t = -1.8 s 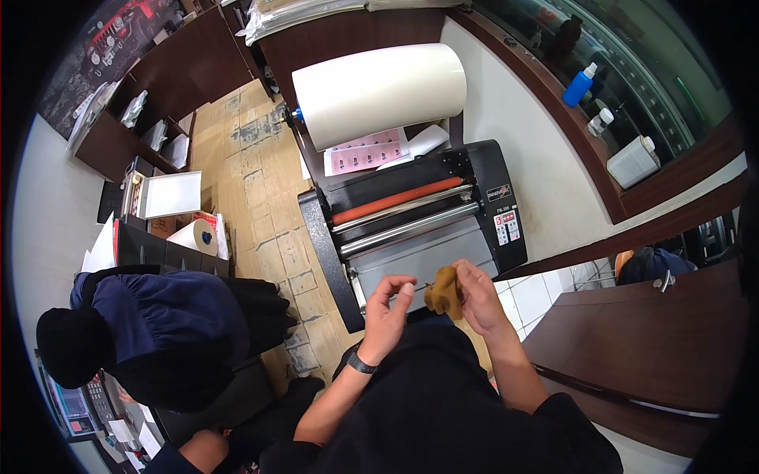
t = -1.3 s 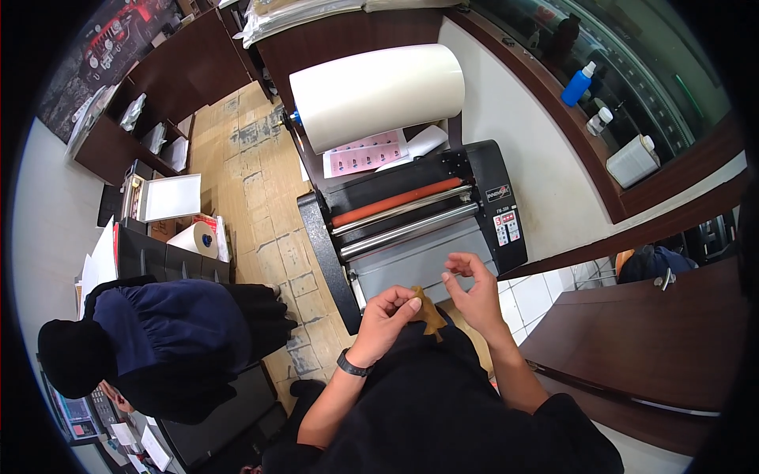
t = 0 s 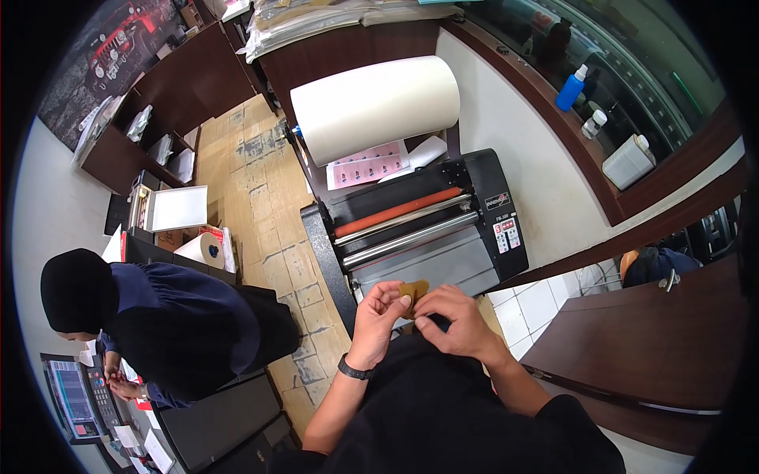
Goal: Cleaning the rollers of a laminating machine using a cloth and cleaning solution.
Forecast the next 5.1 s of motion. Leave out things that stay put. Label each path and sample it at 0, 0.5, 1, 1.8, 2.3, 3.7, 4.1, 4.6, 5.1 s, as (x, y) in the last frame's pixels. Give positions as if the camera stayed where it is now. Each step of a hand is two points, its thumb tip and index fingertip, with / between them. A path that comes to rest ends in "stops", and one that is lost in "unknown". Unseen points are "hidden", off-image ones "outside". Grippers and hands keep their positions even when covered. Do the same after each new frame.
small mustard-brown cloth: (413, 293) (418, 308) (488, 232) (470, 213) (444, 225) (415, 238) (393, 243) (395, 245) (426, 231)
left hand: (399, 295)/(403, 283) (408, 295)/(412, 290) (417, 410)/(430, 396) (636, 462)/(620, 441) (647, 467)/(635, 441) (334, 267)/(317, 264) stops
right hand: (420, 319)/(420, 307) (421, 308)/(416, 296) (483, 230)/(483, 229) (467, 226)/(473, 208) (438, 239)/(441, 223) (417, 245)/(412, 230) (388, 261)/(380, 243) (393, 259)/(383, 245) (425, 248)/(416, 231)

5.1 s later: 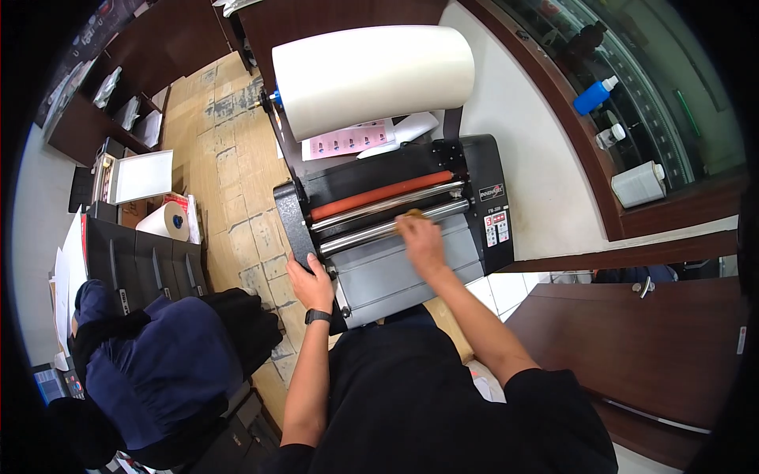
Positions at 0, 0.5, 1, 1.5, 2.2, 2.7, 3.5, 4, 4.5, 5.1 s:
small mustard-brown cloth: (412, 217) (461, 204) (383, 223) (403, 219) (358, 229) (408, 218) (437, 210) (378, 226) (387, 222) (332, 241)
left hand: (310, 255)/(291, 252) (326, 263)/(315, 240) (324, 269)/(314, 237) (319, 261)/(317, 236) (320, 250)/(313, 229) (330, 261)/(318, 230) (324, 257)/(321, 237) (322, 256)/(320, 244) (327, 257)/(320, 233) (328, 274)/(313, 236)
right hand: (409, 234)/(402, 216) (450, 221)/(452, 201) (382, 241)/(374, 225) (398, 239)/(390, 225) (360, 249)/(353, 238) (412, 232)/(403, 223) (436, 224)/(429, 212) (384, 241)/(374, 232) (389, 240)/(382, 226) (343, 255)/(336, 246)

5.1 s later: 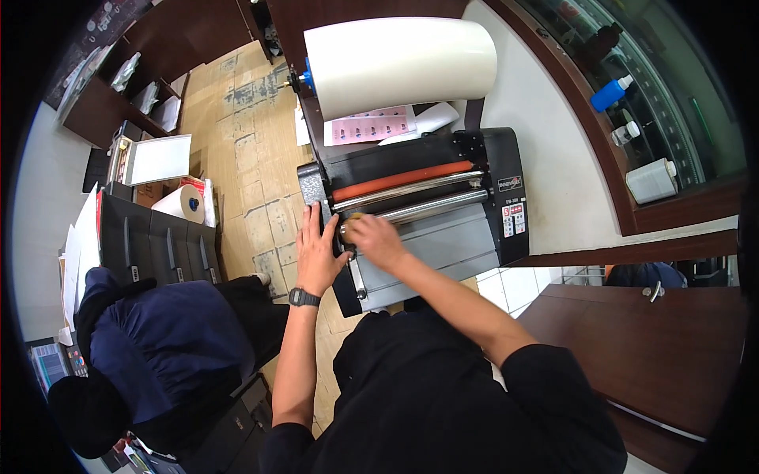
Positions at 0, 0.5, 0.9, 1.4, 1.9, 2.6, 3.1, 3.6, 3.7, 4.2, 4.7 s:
small mustard-brown cloth: (352, 223) (345, 229) (354, 228) (377, 218) (423, 208) (472, 201) (471, 201) (416, 218) (384, 228) (351, 229) (455, 204)
left hand: (346, 255)/(334, 216) (344, 259)/(339, 212) (347, 258)/(341, 210) (350, 260)/(343, 210) (347, 250)/(341, 220) (337, 241)/(337, 222) (339, 241)/(336, 223) (309, 229)/(303, 224) (310, 230)/(305, 225) (312, 227)/(309, 224) (308, 232)/(307, 231)
right hand: (362, 238)/(356, 228) (353, 236)/(349, 230) (358, 236)/(354, 223) (377, 232)/(370, 219) (428, 223)/(419, 208) (482, 212)/(476, 194) (478, 212)/(474, 195) (427, 225)/(417, 210) (395, 236)/(384, 221) (360, 241)/(356, 234) (463, 216)/(456, 205)

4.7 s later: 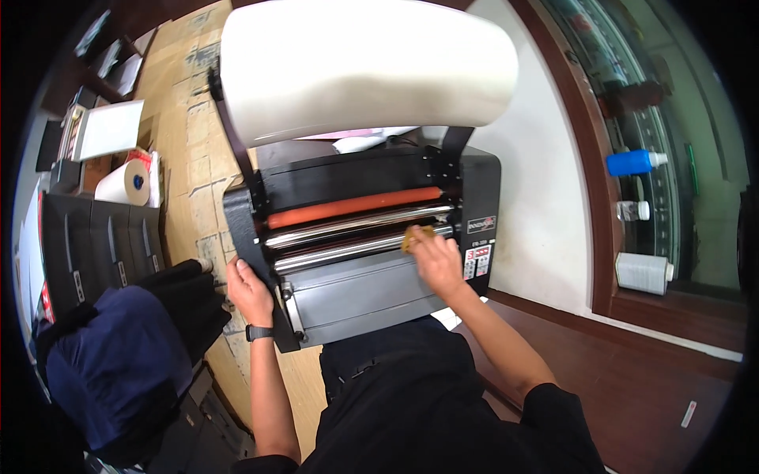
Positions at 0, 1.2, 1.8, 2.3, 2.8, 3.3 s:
small mustard-brown cloth: (414, 237) (419, 235) (417, 284) (433, 275) (429, 235) (291, 256)
left hand: (240, 262)/(240, 256) (227, 254)/(222, 253) (288, 272)/(279, 241) (276, 273)/(273, 249) (283, 307)/(255, 291) (301, 311)/(265, 292)
right hand: (421, 252)/(414, 240) (410, 260)/(417, 234) (426, 283)/(421, 279) (443, 272)/(436, 269) (429, 251)/(427, 241) (303, 275)/(293, 270)

